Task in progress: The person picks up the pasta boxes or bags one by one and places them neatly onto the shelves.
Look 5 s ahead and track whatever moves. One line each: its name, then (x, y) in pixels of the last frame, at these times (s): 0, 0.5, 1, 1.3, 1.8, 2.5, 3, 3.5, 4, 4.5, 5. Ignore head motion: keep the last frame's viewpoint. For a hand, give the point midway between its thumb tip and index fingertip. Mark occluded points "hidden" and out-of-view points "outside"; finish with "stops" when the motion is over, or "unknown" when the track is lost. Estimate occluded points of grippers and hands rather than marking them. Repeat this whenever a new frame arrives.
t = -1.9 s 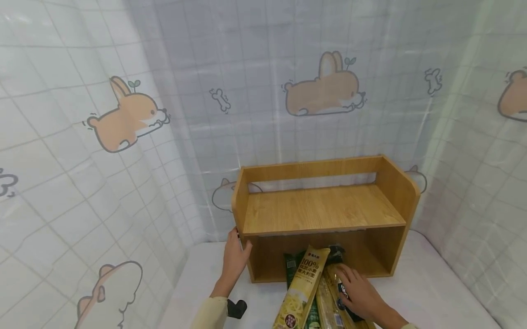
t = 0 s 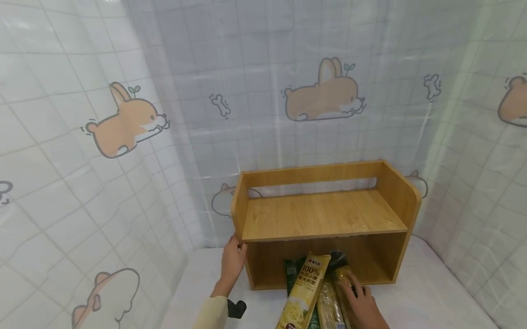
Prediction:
clear spaghetti bag with navy label and ends: (353, 302) (359, 291) (355, 289) (356, 288) (363, 276) (365, 245) (368, 233) (375, 222) (378, 216) (382, 215) (384, 215)
right hand: (340, 297) (344, 294) (336, 293) (339, 295) (347, 278) (350, 246) (355, 234) (361, 221) (365, 217) (367, 213) (368, 210)

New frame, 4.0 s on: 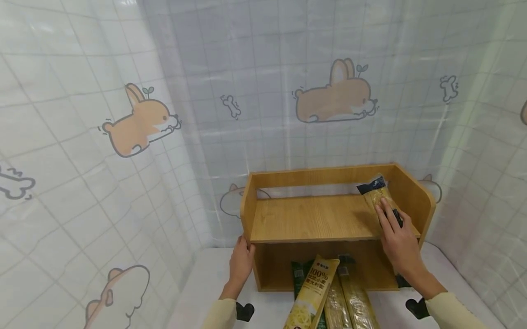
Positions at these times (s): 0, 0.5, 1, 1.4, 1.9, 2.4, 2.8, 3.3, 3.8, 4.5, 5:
right hand: (376, 221) (378, 217) (379, 214) (380, 211) (378, 211) (378, 210) (377, 211) (374, 213) (368, 225) (355, 239) (340, 254)

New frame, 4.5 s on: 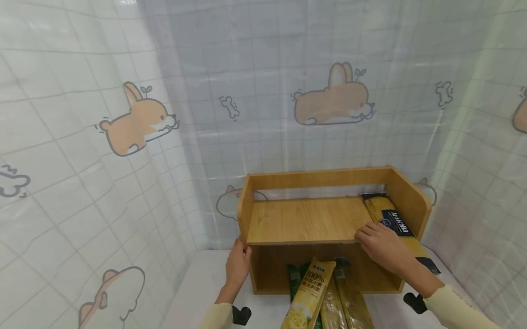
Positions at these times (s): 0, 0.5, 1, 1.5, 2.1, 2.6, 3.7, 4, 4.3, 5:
right hand: (352, 241) (338, 255) (333, 272) (326, 269) (311, 269) (310, 280) (305, 292) (304, 293) (306, 295) (311, 311)

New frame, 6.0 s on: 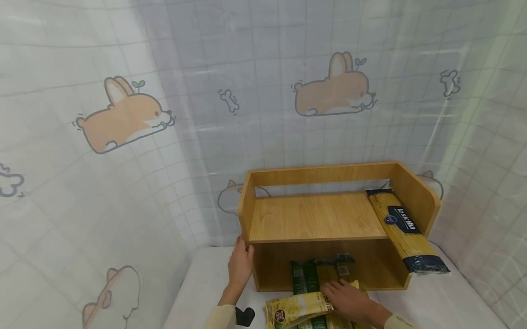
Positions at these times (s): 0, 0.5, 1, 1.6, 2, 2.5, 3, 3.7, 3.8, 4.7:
yellow pasta bag printed 100%: (314, 302) (315, 294) (310, 287) (312, 279) (315, 273) (318, 263) (323, 250) (328, 234) (329, 232) (351, 212)
right hand: (316, 307) (324, 297) (320, 291) (324, 277) (327, 275) (336, 269) (339, 261) (343, 246) (342, 243) (356, 230)

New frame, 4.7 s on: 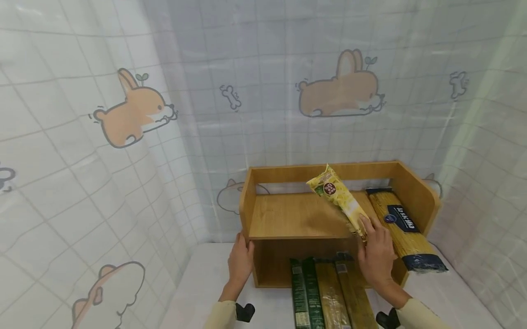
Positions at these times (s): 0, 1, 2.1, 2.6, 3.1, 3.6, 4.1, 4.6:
yellow pasta bag printed 100%: (352, 210) (369, 211) (372, 216) (372, 218) (370, 220) stops
right hand: (357, 228) (363, 217) (363, 222) (362, 225) (361, 224) (359, 223) (355, 223) (351, 225)

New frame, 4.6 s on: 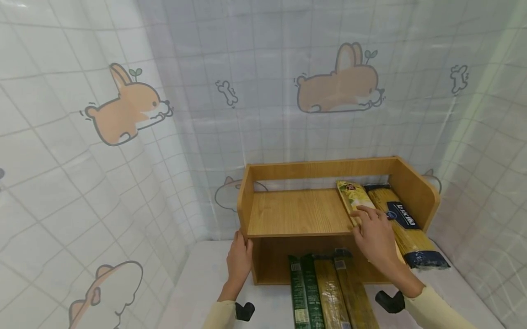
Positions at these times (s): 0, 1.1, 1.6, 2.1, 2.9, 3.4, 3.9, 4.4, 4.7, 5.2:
right hand: (350, 223) (327, 250) (330, 261) (327, 271) (337, 274) (339, 281) (338, 284) (338, 289) (341, 292) (341, 296)

